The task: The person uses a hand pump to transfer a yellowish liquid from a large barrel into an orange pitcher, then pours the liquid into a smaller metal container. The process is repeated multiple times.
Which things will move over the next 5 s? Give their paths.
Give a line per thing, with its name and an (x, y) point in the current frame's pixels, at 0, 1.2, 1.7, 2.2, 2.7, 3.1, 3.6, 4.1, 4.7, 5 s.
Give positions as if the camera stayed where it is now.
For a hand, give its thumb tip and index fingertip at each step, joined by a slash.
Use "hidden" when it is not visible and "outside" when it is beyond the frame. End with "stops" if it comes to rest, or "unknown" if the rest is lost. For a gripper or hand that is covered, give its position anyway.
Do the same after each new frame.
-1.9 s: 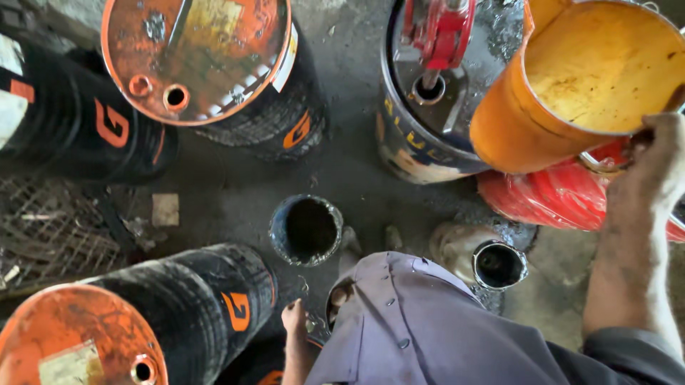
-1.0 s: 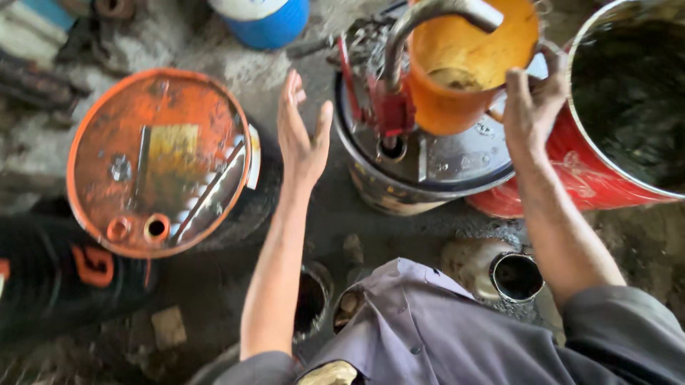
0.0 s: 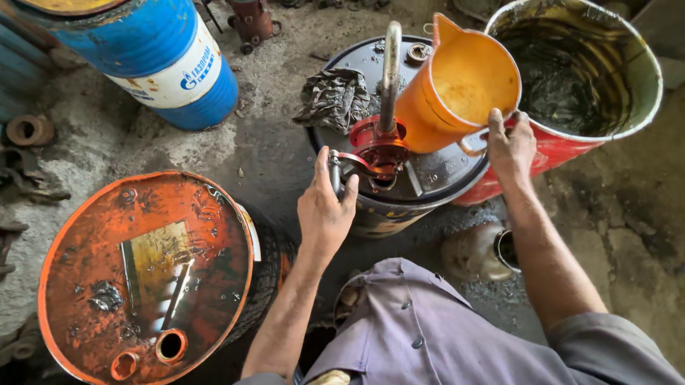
orange plastic pitcher: (458, 91) (215, 220) (205, 235) (223, 170) (264, 128) (302, 116) (341, 83) (351, 89) (339, 76) (354, 80)
red rotary hand pump with metal spout: (379, 144) (413, 201) (373, 189) (376, 159) (383, 166) (376, 165) (389, 162) (393, 173) (403, 145) (404, 156)
left hand: (357, 176)/(323, 143) (228, 219)/(253, 189) (220, 194)/(248, 195) (247, 169)/(277, 181) (309, 139)/(330, 148) (353, 135)/(362, 135) (390, 132)/(393, 125) (417, 132)/(402, 145) (445, 63)/(424, 91) (439, 88)/(423, 112)
right hand: (491, 113)/(503, 109) (265, 214)/(254, 159) (345, 170)/(358, 156) (377, 81)/(378, 95) (382, 100)/(389, 115) (375, 111)/(383, 129) (376, 109)/(374, 61) (419, 197)/(436, 163) (435, 174)/(442, 156) (427, 163)/(429, 154)

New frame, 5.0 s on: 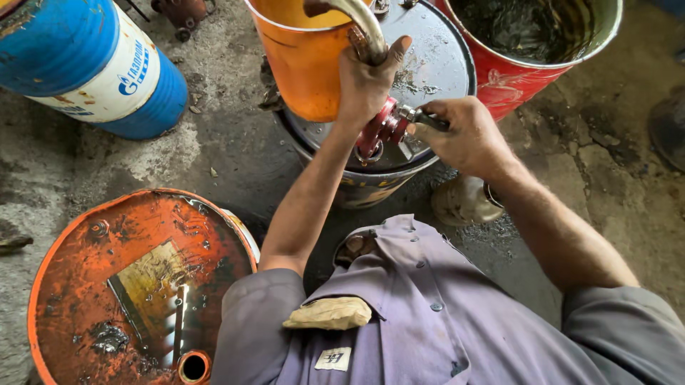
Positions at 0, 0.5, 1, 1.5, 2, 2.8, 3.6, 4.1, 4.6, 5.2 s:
orange plastic pitcher: (308, 48) (317, 37) (304, 33) (283, 70) (278, 77) (277, 79) (283, 56) (327, 78) (322, 83) (281, 77)
red rotary hand pump with metal spout: (383, 124) (384, 118) (383, 125) (385, 125) (391, 118) (381, 128) (374, 130) (384, 107) (396, 104) (382, 122)
left hand: (405, 39)/(392, 70) (409, 48)/(392, 71) (399, 57)/(398, 61) (389, 58)/(385, 64) (387, 59)/(386, 70) (381, 53)/(381, 69) (387, 49)/(379, 67) (409, 57)/(404, 55) (414, 63)/(405, 69) (387, 53)/(384, 59)
right hand: (410, 127)/(409, 116) (442, 90)/(450, 86) (401, 162)/(410, 160) (443, 93)/(446, 92) (430, 109)/(439, 108) (400, 187)/(399, 178) (384, 188)/(392, 182) (434, 91)/(437, 82) (428, 148)/(428, 140) (444, 57)/(465, 41)

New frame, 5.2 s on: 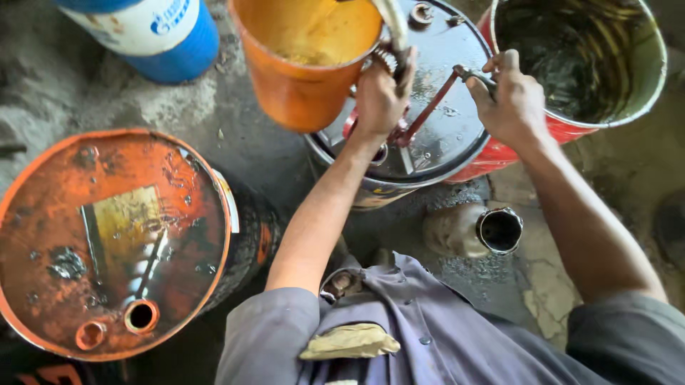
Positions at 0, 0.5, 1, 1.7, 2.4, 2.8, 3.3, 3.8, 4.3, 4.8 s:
orange plastic pitcher: (303, 56) (289, 43) (294, 37) (294, 40) (301, 36) (305, 34) (297, 37) (294, 34) (294, 26) (294, 39)
left hand: (414, 60)/(410, 66) (405, 56)/(397, 60) (407, 55)/(394, 76) (406, 60)/(398, 80) (411, 60)/(401, 76) (409, 62)/(403, 75) (410, 62)/(402, 75) (401, 59)/(391, 70) (398, 57)/(386, 67) (405, 58)/(399, 74)
right hand: (470, 80)/(496, 71) (384, 209)/(396, 196) (411, 176)/(414, 167) (432, 136)/(449, 120) (379, 218)/(388, 204) (447, 130)/(463, 133) (472, 101)/(483, 97) (373, 217)/(385, 204) (405, 184)/(407, 176) (460, 103)/(470, 99)

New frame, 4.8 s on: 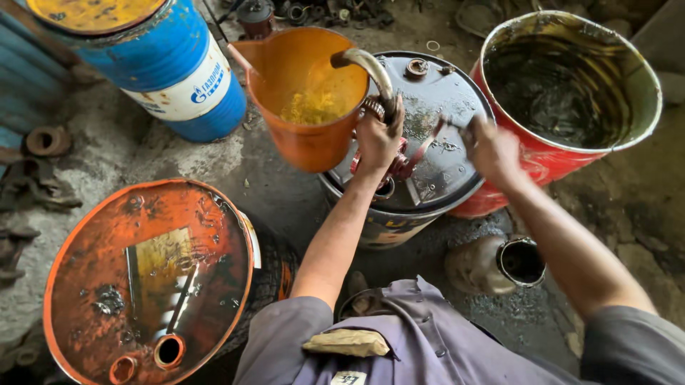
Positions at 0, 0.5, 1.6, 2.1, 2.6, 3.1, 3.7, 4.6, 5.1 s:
right hand: (457, 137)/(466, 133) (446, 172)/(451, 164) (435, 172)/(433, 182) (462, 126)/(471, 121) (391, 238)/(397, 233) (453, 147)/(456, 144) (454, 147)/(463, 139) (460, 130)/(473, 123) (388, 241)/(395, 231)

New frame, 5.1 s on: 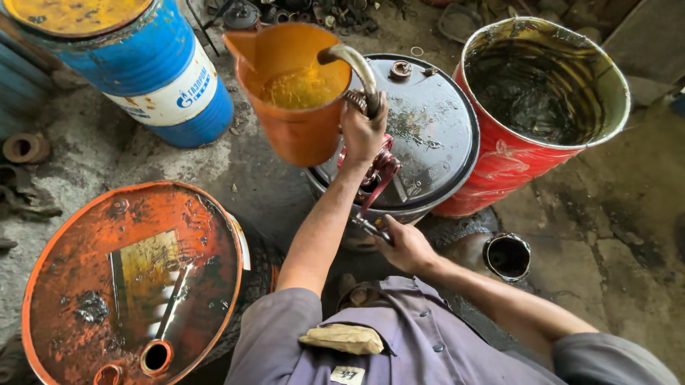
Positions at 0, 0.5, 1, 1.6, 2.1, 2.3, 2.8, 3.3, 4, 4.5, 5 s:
right hand: (377, 234)/(384, 224) (430, 159)/(426, 164) (438, 135)/(447, 126) (381, 227)/(389, 219) (428, 168)/(432, 162) (393, 223)/(398, 213) (451, 116)/(463, 113) (380, 231)/(387, 224) (401, 208)/(405, 203) (447, 123)/(457, 115) (378, 233)/(383, 224)

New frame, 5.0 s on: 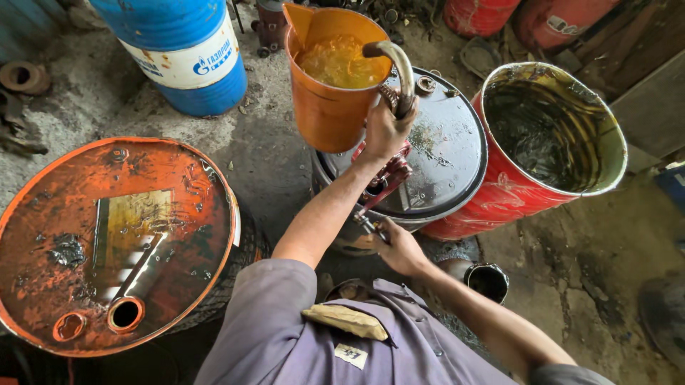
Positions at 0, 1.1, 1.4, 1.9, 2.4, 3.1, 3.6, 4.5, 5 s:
red rotary hand pump with metal spout: (394, 166) (395, 161) (396, 163) (397, 162) (394, 166) (396, 165) (395, 161) (389, 162) (378, 158)
right hand: (376, 234)/(382, 226) (449, 164)/(455, 162) (441, 179)/(443, 172) (453, 165)/(453, 166) (386, 228)/(391, 223) (426, 192)/(426, 188) (417, 190)/(423, 190) outside (282, 30)/(285, 44)

